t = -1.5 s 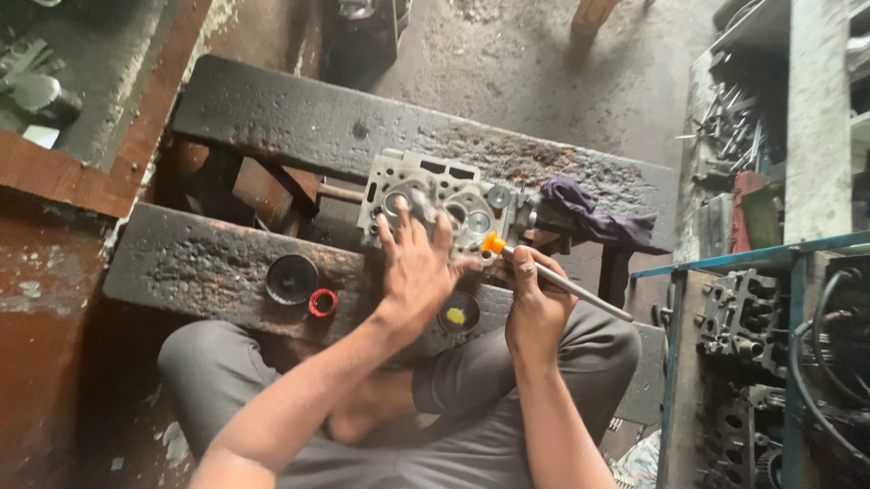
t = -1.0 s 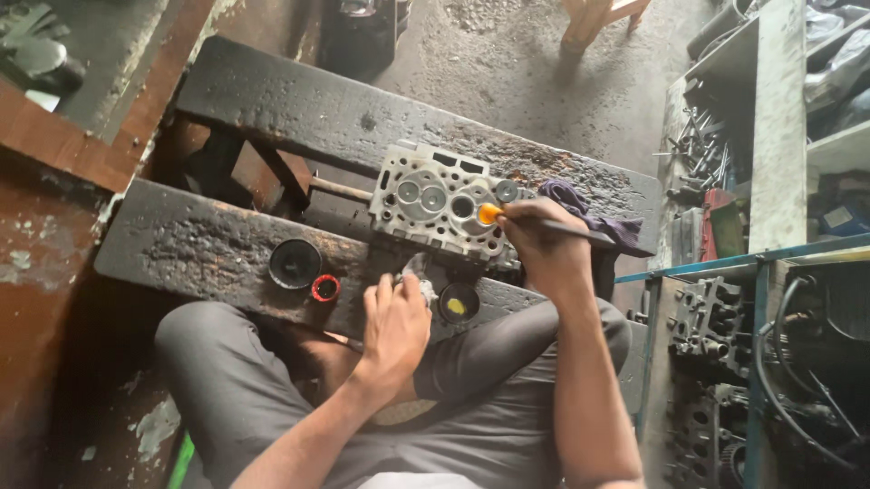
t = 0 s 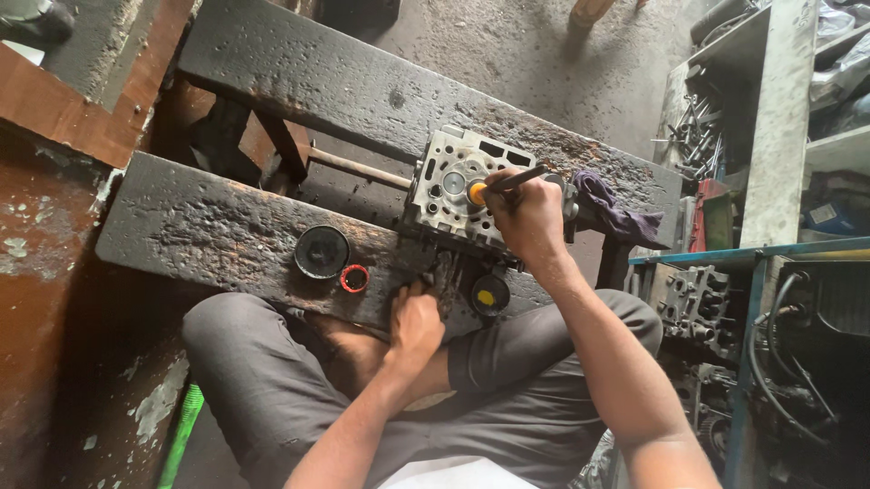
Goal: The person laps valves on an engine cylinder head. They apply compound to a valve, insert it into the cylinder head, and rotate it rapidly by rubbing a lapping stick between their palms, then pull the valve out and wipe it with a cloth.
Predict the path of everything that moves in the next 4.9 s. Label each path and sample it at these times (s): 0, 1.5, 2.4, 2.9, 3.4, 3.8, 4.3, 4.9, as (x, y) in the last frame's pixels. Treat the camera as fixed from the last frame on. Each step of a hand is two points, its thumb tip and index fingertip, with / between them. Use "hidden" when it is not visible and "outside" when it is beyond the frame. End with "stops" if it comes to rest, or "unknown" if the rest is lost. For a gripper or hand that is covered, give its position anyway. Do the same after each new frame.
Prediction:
lapping stick with orange suction cup: (508, 182) (497, 195) (487, 186) (487, 202) hidden hidden hidden (491, 195)
small dirty grey rag: (435, 283) (433, 322) stops
left hand: (429, 308)/(432, 298) (291, 262)/(292, 256) (301, 267)/(300, 263) (310, 264)/(308, 260) (465, 100)/(484, 30) (499, 114)/(536, 78) (501, 131)/(504, 73) (515, 297)/(479, 227)
right hand: (486, 190)/(489, 182) (511, 166)/(503, 159) (493, 180)/(498, 167) (533, 126)/(526, 177) (524, 150)/(494, 122) (505, 167)/(493, 138) (513, 164)/(497, 137) (567, 106)/(577, 80)

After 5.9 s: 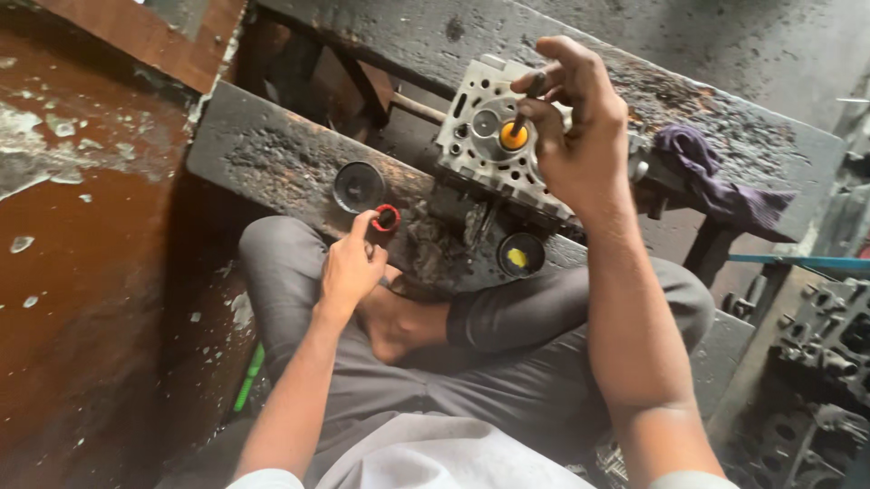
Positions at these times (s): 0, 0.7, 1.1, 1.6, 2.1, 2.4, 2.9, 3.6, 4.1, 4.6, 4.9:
lapping stick with orange suction cup: (523, 114) (529, 105) (535, 110) (522, 104) (525, 101) (515, 125) (515, 133) (513, 124) (537, 103) (509, 130) (505, 111)
small dirty grey rag: (430, 244) (430, 244) (430, 244) (430, 244) (430, 244) (430, 244) (418, 247) hidden hidden hidden (412, 231)
left hand: (383, 244)/(376, 209) (382, 252)/(381, 213) (384, 251)/(382, 211) (494, 207)/(477, 152) (492, 184)/(472, 146) (449, 265)/(435, 234) (434, 272)/(434, 242) (475, 234)/(456, 187) (489, 225)/(483, 158) (471, 236)/(448, 206) (429, 268)/(422, 230)
right hand: (535, 105)/(546, 50) (532, 102)/(544, 42) (526, 102)/(551, 45) (509, 104)/(547, 43) (535, 99)/(524, 86) (500, 105)/(532, 106) (524, 121)/(518, 109) (519, 111)/(513, 101) (554, 86)/(548, 59) (487, 120)/(523, 107) (515, 102)/(500, 99)

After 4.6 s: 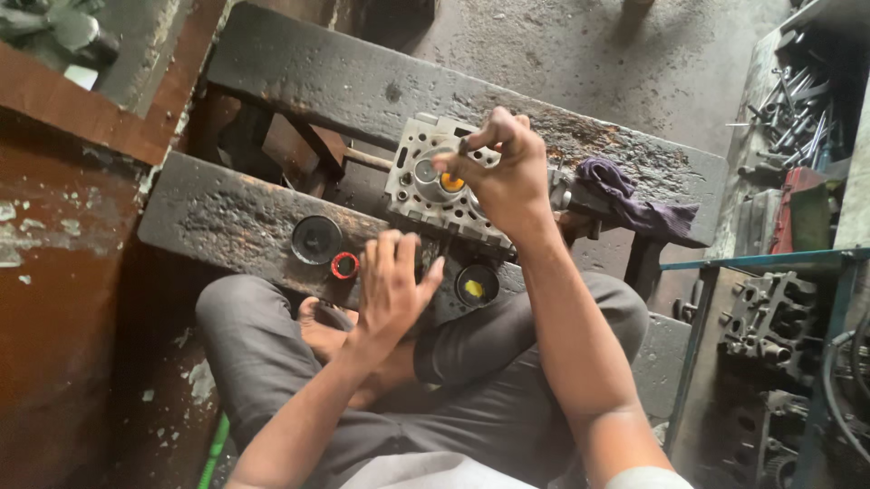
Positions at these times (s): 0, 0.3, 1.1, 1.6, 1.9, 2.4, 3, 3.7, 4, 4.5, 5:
lapping stick with orange suction cup: (458, 166) (452, 150) (462, 177) (463, 184) (463, 189) hidden hidden (430, 186) (480, 167) (474, 170) (468, 173)
small dirty grey rag: hidden (387, 266) (402, 278) (397, 281) stops
left hand: (440, 265)/(416, 239) (407, 302)/(396, 266) (419, 286)/(401, 268) (433, 101)/(461, 47) (459, 178)/(463, 138) (446, 142)/(452, 89) (432, 130)/(458, 82) (433, 128)/(482, 95) (465, 209)/(460, 119) (434, 158)/(447, 97) (407, 80)/(474, 34)
right hand: (438, 159)/(467, 146) (460, 142)/(447, 141) (487, 102)/(486, 157) (489, 130)/(470, 93) (531, 118)/(525, 94) (508, 131)/(492, 109) (496, 136)/(490, 102) (479, 156)/(480, 126) (538, 102)/(546, 73) (507, 120)/(527, 88) (485, 148)/(494, 115)

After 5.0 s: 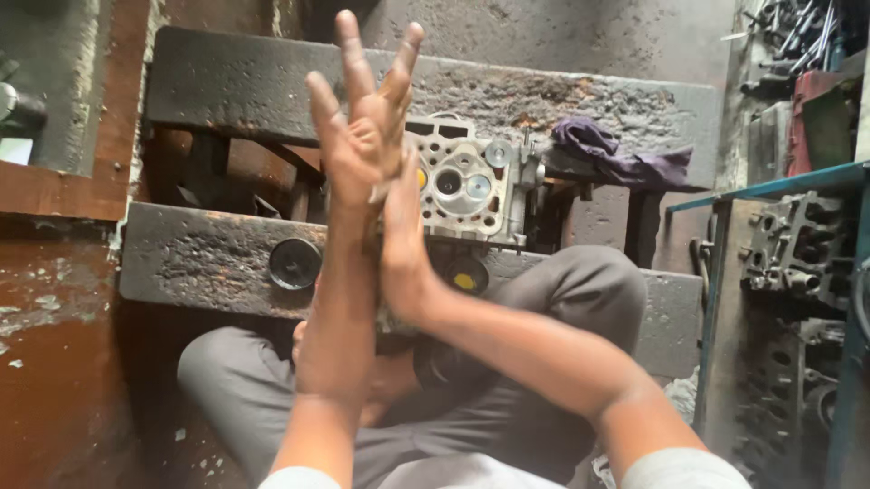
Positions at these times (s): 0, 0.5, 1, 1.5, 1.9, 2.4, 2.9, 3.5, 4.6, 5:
lapping stick with orange suction cup: (416, 178) (413, 171) (419, 176) (408, 182) (412, 182) (428, 173) (413, 169) (399, 191) (427, 154) (412, 173)
metal engine valve: hidden hidden (399, 196) (398, 199) (397, 201) (395, 204) (388, 210) (378, 218) hidden hidden
small dirty grey rag: (368, 300) (368, 300) (383, 280) (383, 285) (382, 284) stops
left hand: (325, 93)/(386, 25) (424, 287)/(405, 259) (419, 279)/(419, 272) (421, 279)/(422, 274) (422, 278)/(422, 273) (419, 278)/(421, 274) stops
right hand: (425, 151)/(436, 106) (416, 142)/(401, 111) (417, 161)/(405, 167) (403, 164)/(394, 160) (414, 157)/(408, 144) (421, 161)/(414, 153) (421, 171)/(414, 160) (402, 166)/(383, 154) (419, 161)/(410, 154) (412, 178)/(392, 155)

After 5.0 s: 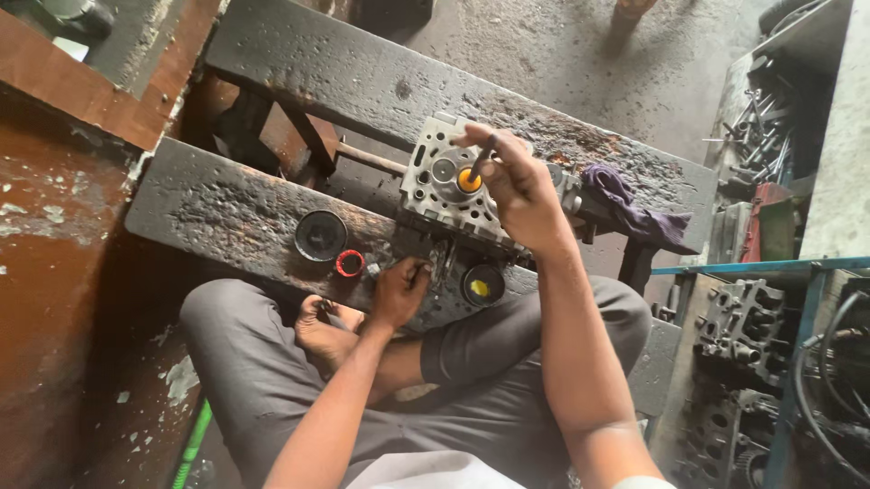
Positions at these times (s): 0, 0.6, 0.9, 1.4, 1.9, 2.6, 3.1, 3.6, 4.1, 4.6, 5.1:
lapping stick with orange suction cup: (480, 160) (482, 164) (483, 171) (490, 162) (472, 152) (666, 122) (563, 130) (549, 137) (554, 137) (694, 148) (601, 148)
metal engine valve: hidden hidden hidden hidden hidden (510, 192) (470, 253) (469, 226) (467, 232) (541, 174) (488, 170)
small dirty grey rag: (397, 264) (396, 262) (398, 268) (394, 262) (388, 259) (400, 292) (424, 269) (456, 246) (450, 252) (427, 288) (428, 288)
left hand: (428, 268)/(428, 265) (427, 267)/(427, 266) (423, 268)/(423, 266) (421, 266)/(422, 264) (417, 265)/(419, 266) (398, 291)/(393, 286) (416, 242)/(410, 260) (469, 256)/(446, 241) (467, 266)/(444, 261) (433, 288)/(418, 279) (422, 296)/(425, 281)
right hand: (477, 165)/(468, 140) (481, 155)/(495, 145) (486, 158)/(474, 153) (480, 156)/(479, 151) (451, 168)/(477, 160) (628, 125)/(609, 137) (538, 158)/(527, 174) (510, 168)/(503, 177) (515, 171)/(508, 181) (635, 135)/(627, 147) (534, 154)/(544, 151)

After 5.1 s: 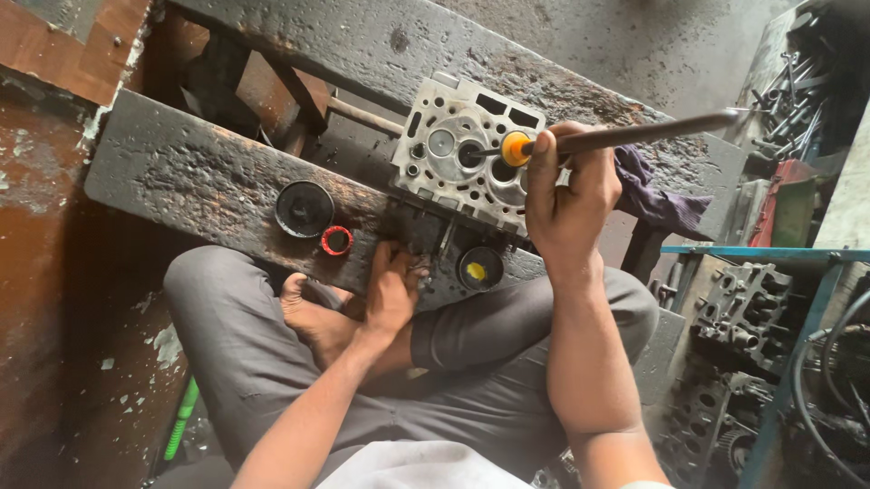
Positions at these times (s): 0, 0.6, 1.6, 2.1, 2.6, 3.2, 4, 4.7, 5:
lapping stick with orange suction cup: (623, 134) (589, 113) (489, 141) (494, 144) (490, 138) (491, 137) (506, 135) (504, 137) (494, 133)
left hand: (409, 277)/(413, 261) (427, 265)/(403, 265) stops
right hand: (543, 137)/(555, 133) (525, 126)/(538, 124) (498, 139)/(489, 118) (506, 139)/(502, 124) (488, 150)/(487, 119) (480, 148)/(488, 111) (493, 135)/(497, 117) (508, 134)/(505, 114) (500, 141)/(504, 102)

